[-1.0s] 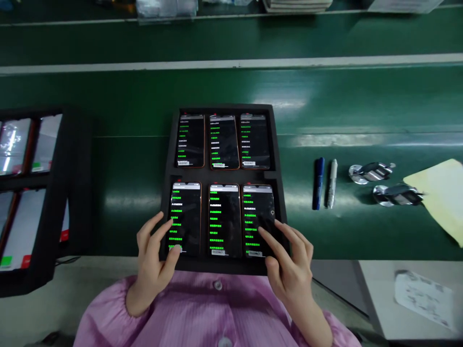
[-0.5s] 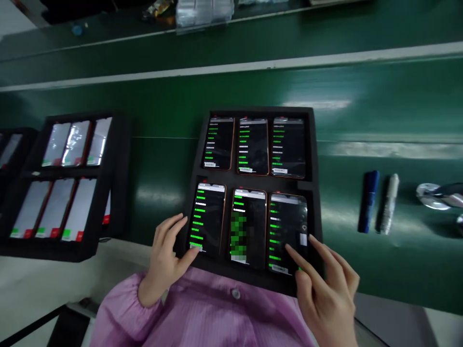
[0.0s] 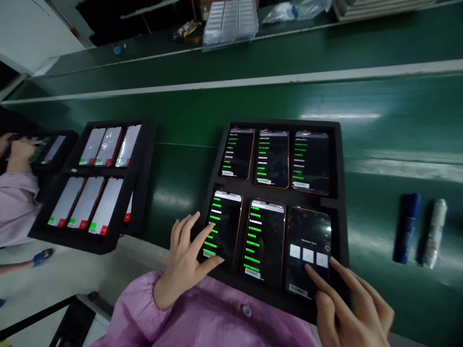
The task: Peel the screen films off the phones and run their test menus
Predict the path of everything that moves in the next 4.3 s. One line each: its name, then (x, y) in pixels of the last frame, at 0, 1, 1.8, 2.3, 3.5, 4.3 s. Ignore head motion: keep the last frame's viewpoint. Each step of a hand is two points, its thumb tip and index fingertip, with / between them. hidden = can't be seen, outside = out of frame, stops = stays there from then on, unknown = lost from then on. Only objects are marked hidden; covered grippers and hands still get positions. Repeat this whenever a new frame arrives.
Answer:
left hand: (218, 253)/(211, 226) (213, 269)/(216, 242) (210, 265)/(216, 244) (210, 266)/(214, 243) (221, 148)/(228, 146) (230, 172)/(233, 161)
right hand: (320, 288)/(309, 268) (319, 285)/(307, 267) (316, 279)/(309, 259) (281, 268)/(275, 250) (272, 274)/(266, 259) (271, 271)/(265, 259)

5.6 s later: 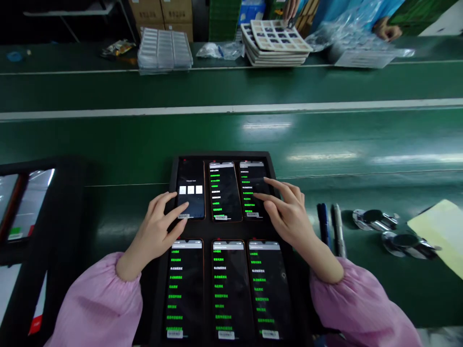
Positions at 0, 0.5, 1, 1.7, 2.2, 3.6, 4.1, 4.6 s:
left hand: (182, 218)/(190, 204) (181, 217)/(189, 205) (193, 200)/(191, 187) (203, 203)/(219, 196) (205, 214)/(219, 207) (210, 216)/(220, 208) (209, 215)/(220, 207) (223, 202)/(232, 193)
right hand: (266, 200)/(252, 196) (270, 208)/(257, 204) stops

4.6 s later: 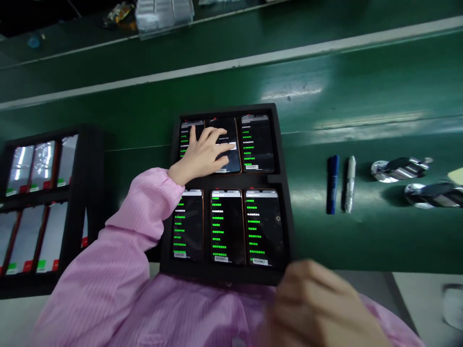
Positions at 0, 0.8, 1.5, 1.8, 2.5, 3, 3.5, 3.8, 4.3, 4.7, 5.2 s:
left hand: (222, 156)/(232, 148) (169, 233)/(174, 214) (178, 149)/(180, 134) (178, 154)/(182, 141) (174, 153)/(177, 141) stops
right hand: (265, 295)/(255, 304) (239, 227)/(236, 213) (234, 138)/(232, 140) (224, 132)/(222, 143) (276, 163)/(259, 163) (268, 200)/(255, 193) (285, 207)/(274, 201) (284, 258)/(278, 240) (288, 298)/(279, 268) (259, 296)/(251, 264) (287, 285)/(285, 264)

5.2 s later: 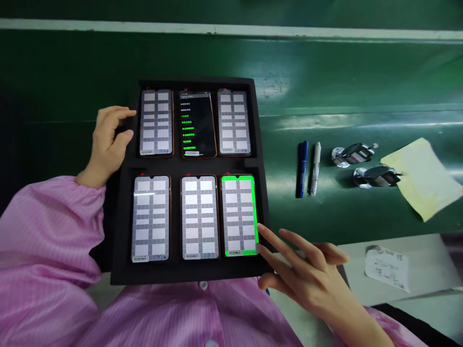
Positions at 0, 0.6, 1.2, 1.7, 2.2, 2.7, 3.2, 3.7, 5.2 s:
right hand: (261, 273)/(259, 251) (235, 291)/(230, 253) (228, 200)/(222, 187) (251, 204)/(239, 192) (250, 288)/(238, 249) (265, 263)/(253, 239) (229, 253)/(227, 225) (260, 228)/(253, 211) (259, 177)/(246, 173)

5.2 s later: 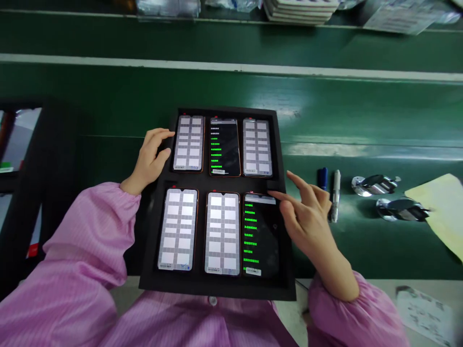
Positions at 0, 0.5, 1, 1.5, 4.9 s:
black foam tray of six phones with white screens: (2, 182) (2, 182) (2, 182) (2, 182) (31, 182)
left hand: (168, 150)/(174, 135) (168, 149)/(174, 135) (167, 149)/(174, 136) (168, 147)/(173, 135) outside
right hand: (283, 200)/(268, 194) (267, 221)/(250, 217) (268, 225)/(249, 210) (258, 222)/(249, 212) unknown

